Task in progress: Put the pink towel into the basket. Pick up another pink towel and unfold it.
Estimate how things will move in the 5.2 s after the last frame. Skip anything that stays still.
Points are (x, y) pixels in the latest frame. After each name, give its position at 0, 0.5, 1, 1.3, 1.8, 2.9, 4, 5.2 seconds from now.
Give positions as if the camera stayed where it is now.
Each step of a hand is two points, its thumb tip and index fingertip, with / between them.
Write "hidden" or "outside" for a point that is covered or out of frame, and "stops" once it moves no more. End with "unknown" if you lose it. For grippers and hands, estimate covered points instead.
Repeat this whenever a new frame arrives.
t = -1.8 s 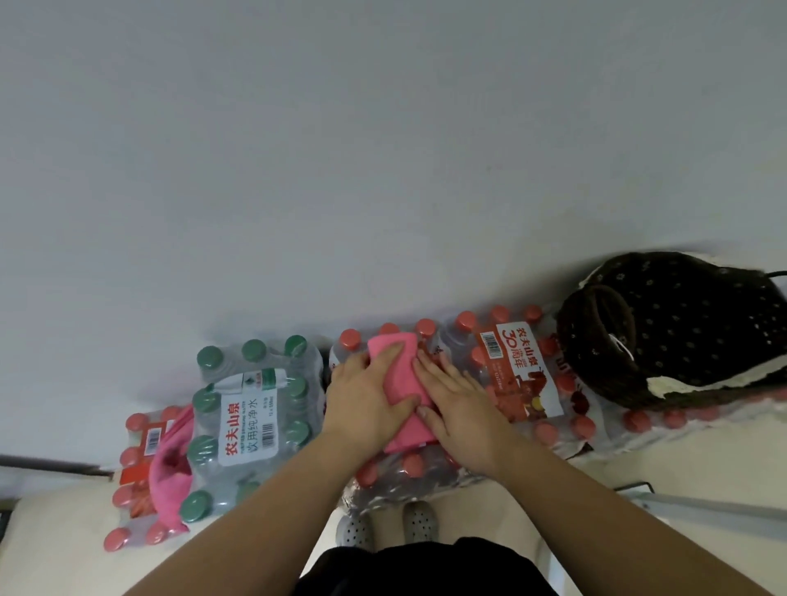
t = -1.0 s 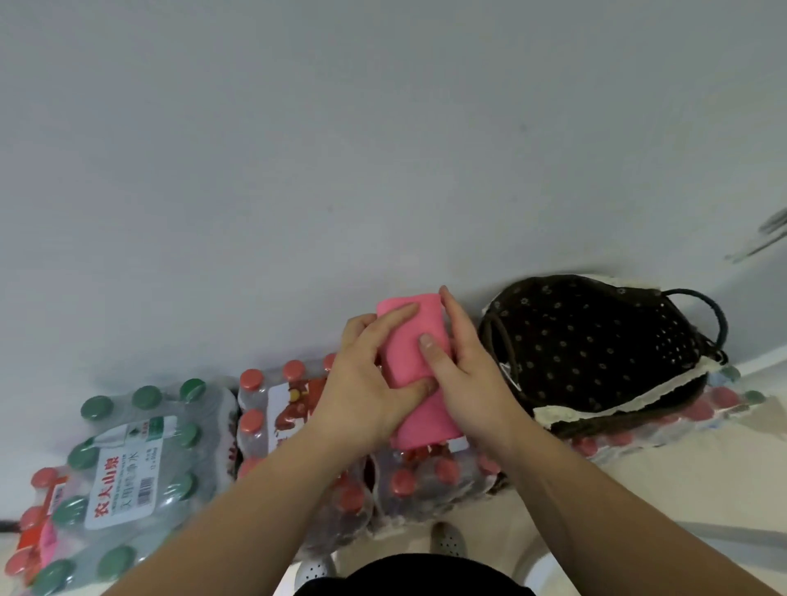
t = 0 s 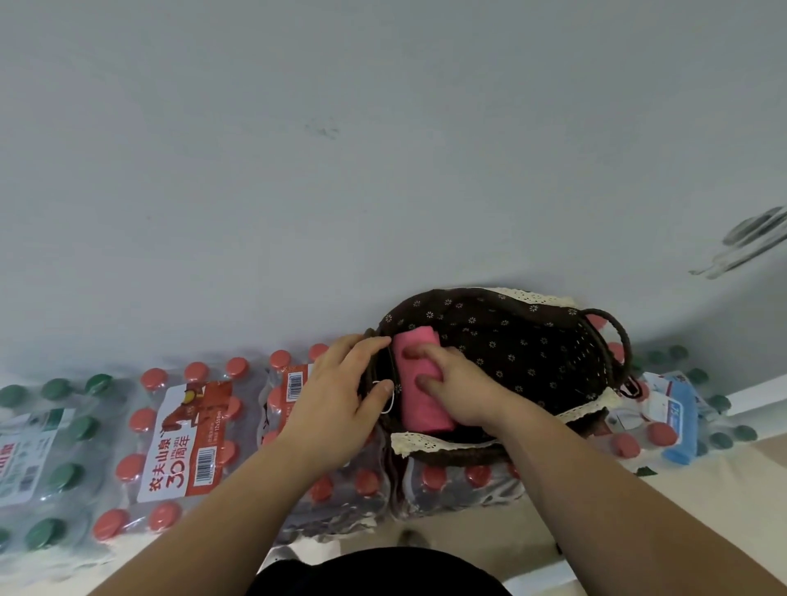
left hand: (386, 378)/(387, 336) (391, 384)/(383, 328) (392, 392)/(378, 328) (358, 410)/(335, 333) outside outside outside outside
right hand: (417, 376)/(401, 350) (412, 411)/(401, 348) (412, 414)/(401, 348) (396, 343)/(397, 305) (14, 522)/(33, 441) outside outside outside

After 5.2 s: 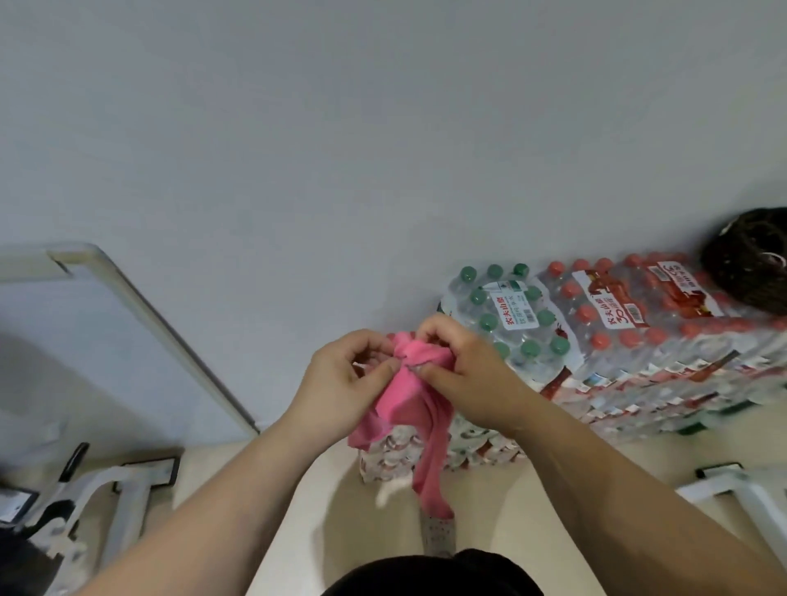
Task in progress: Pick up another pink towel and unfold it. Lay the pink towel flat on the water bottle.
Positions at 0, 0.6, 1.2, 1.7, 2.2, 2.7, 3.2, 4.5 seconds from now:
pink towel: (406, 399) (486, 464) (681, 452) (767, 457) (682, 456) (670, 385) (609, 321) (619, 302)
left hand: (396, 360)/(400, 354) (462, 401)/(472, 405) (621, 395)/(624, 403) (700, 374)/(720, 386) (616, 356)/(615, 361) (539, 331)/(537, 332) (499, 267)/(496, 270) (588, 283)/(554, 261)
right hand: (412, 362)/(416, 358) (506, 428)/(540, 433) (714, 435)/(728, 437) (755, 434)/(755, 441) (762, 463)/(746, 467) (769, 353)/(753, 357) (682, 274)/(683, 275) (652, 278)/(652, 257)

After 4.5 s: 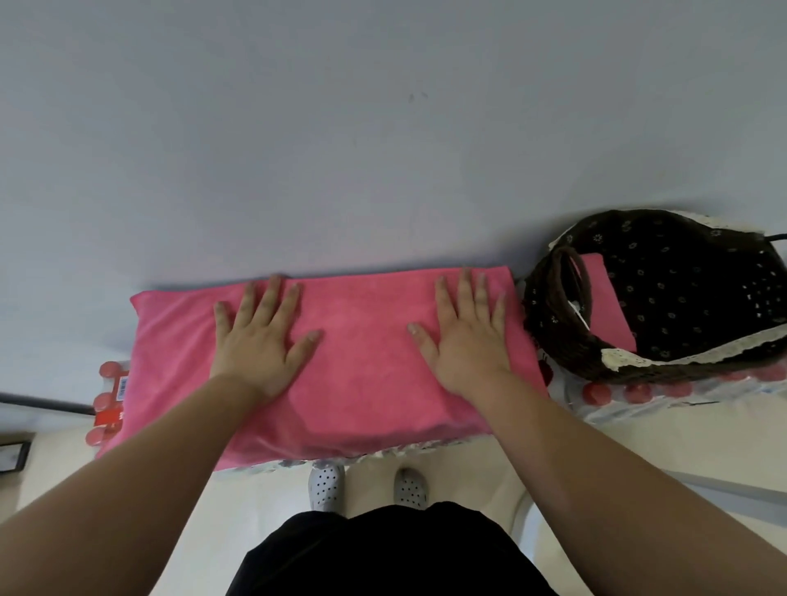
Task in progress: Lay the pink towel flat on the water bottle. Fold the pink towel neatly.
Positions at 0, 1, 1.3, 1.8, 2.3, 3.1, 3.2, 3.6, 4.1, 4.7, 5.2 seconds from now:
pink towel: (350, 362) (342, 359) (305, 373) (301, 373) (272, 380) (279, 378) (300, 365) (372, 363) (388, 355) (396, 367) (397, 349)
left hand: (315, 330)/(293, 284) (125, 413)/(128, 431) (120, 416)/(121, 397) (118, 449)/(125, 409) (85, 471)/(84, 456) (243, 460)/(241, 428) (307, 449)/(305, 419) (390, 431)/(395, 418) (479, 415)/(487, 391) (325, 393)/(317, 395) (310, 440)/(288, 450)
right hand: (415, 322)/(446, 278) (221, 385)/(233, 335) (113, 362)/(139, 329) (105, 357)/(145, 330) (53, 341)/(102, 301) (234, 313)/(233, 256) (305, 304)/(293, 248) (402, 338)/(393, 287) (477, 316)/(461, 263) (354, 340)/(357, 296) (272, 343)/(298, 311)

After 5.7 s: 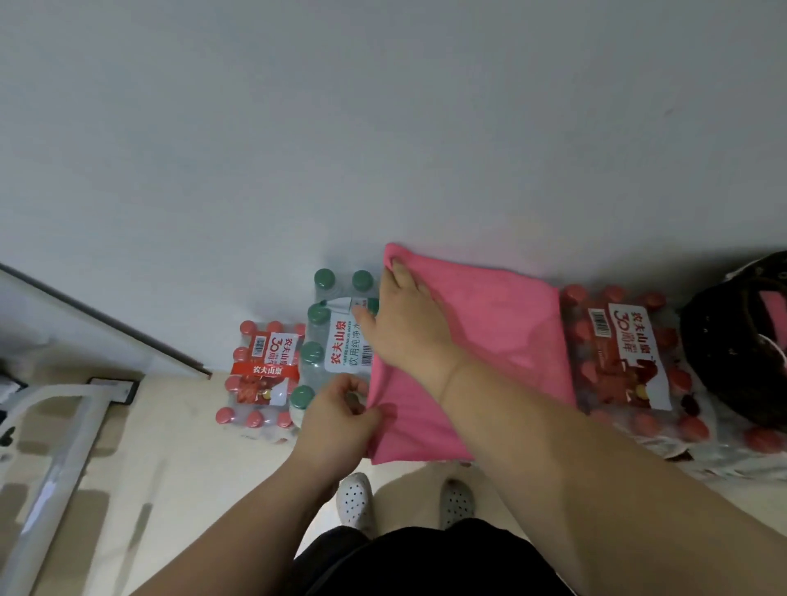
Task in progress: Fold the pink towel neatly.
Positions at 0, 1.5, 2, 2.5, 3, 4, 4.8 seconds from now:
pink towel: (470, 350) (386, 350) (390, 349) (385, 351) (384, 348) (395, 356) (394, 359)
left hand: (387, 410)/(371, 404) (482, 421)/(472, 420) (486, 415)/(467, 438) (482, 423)/(462, 439) (484, 423)/(458, 437) (399, 378)/(388, 352) (333, 284)/(347, 259)
right hand: (356, 303)/(389, 261) (473, 324)/(466, 297) (473, 330)/(466, 298) (469, 318)/(467, 299) (476, 297)/(479, 304) (441, 327)/(457, 308) (489, 290)/(482, 281)

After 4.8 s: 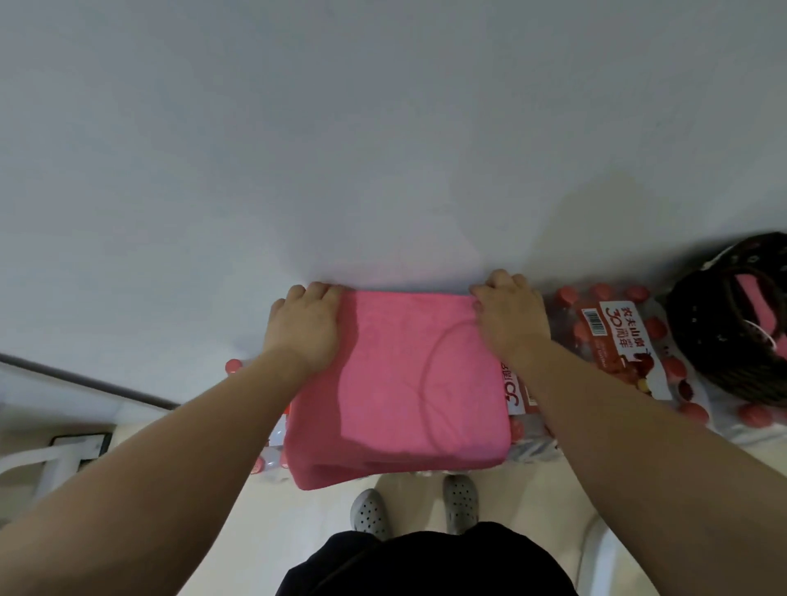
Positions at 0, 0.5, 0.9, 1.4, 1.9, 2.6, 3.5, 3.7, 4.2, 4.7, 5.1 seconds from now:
pink towel: (400, 383) (400, 384) (401, 387) (399, 388) (401, 386) (409, 340) (411, 375) (411, 376) (412, 372) (426, 369) (427, 369)
left hand: (329, 316)/(339, 288) (331, 306)/(349, 290) (345, 305)/(370, 285) (313, 314)/(314, 312) (312, 307)/(300, 309) (296, 273)/(309, 260) (317, 448)/(316, 441) (322, 440)/(313, 453) (386, 376)/(356, 326) (406, 374)/(372, 321) (372, 373)/(352, 330)
right hand: (486, 303)/(477, 293) (491, 297)/(474, 292) (494, 305)/(480, 306) (489, 312)/(484, 304) (502, 302)/(491, 306) (492, 263)/(488, 250) (504, 392)/(503, 389) (503, 401)/(503, 392) (441, 353)/(465, 309) (443, 341)/(473, 297) (415, 359)/(427, 315)

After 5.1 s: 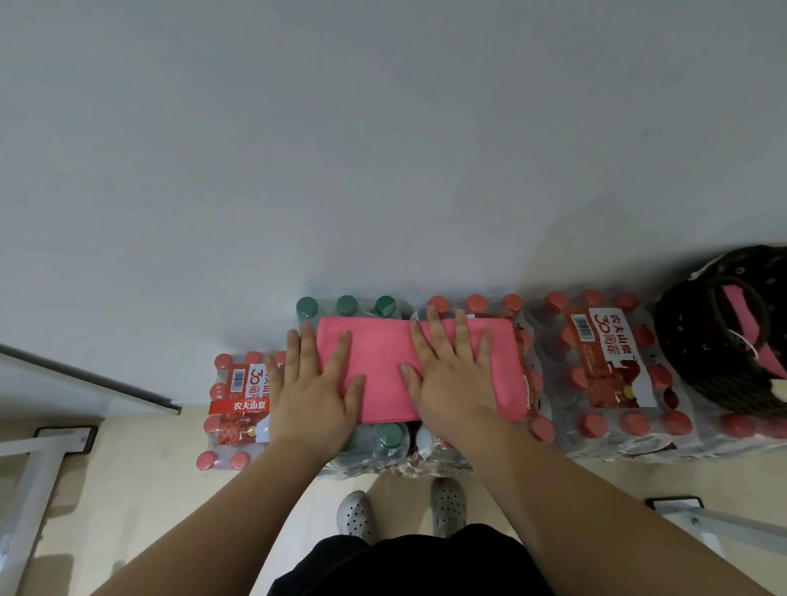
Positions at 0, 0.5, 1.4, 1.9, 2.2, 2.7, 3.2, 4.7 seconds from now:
pink towel: (416, 369) (418, 368) (470, 362) (477, 365) (481, 363) (472, 364) (456, 365) (489, 359)
left hand: (360, 370)/(342, 326) (355, 374)/(341, 321) (525, 375)/(520, 332) (515, 378)/(483, 321) (508, 385)/(482, 323) (476, 363)/(438, 309) (454, 352)/(431, 330) (506, 372)/(484, 307)
right hand: (404, 358)/(418, 315) (403, 360)/(417, 315) (519, 343)/(504, 322) (508, 375)/(505, 347) (507, 370)/(494, 319) (485, 379)/(495, 320) (467, 359)/(480, 312) (484, 362)/(477, 308)

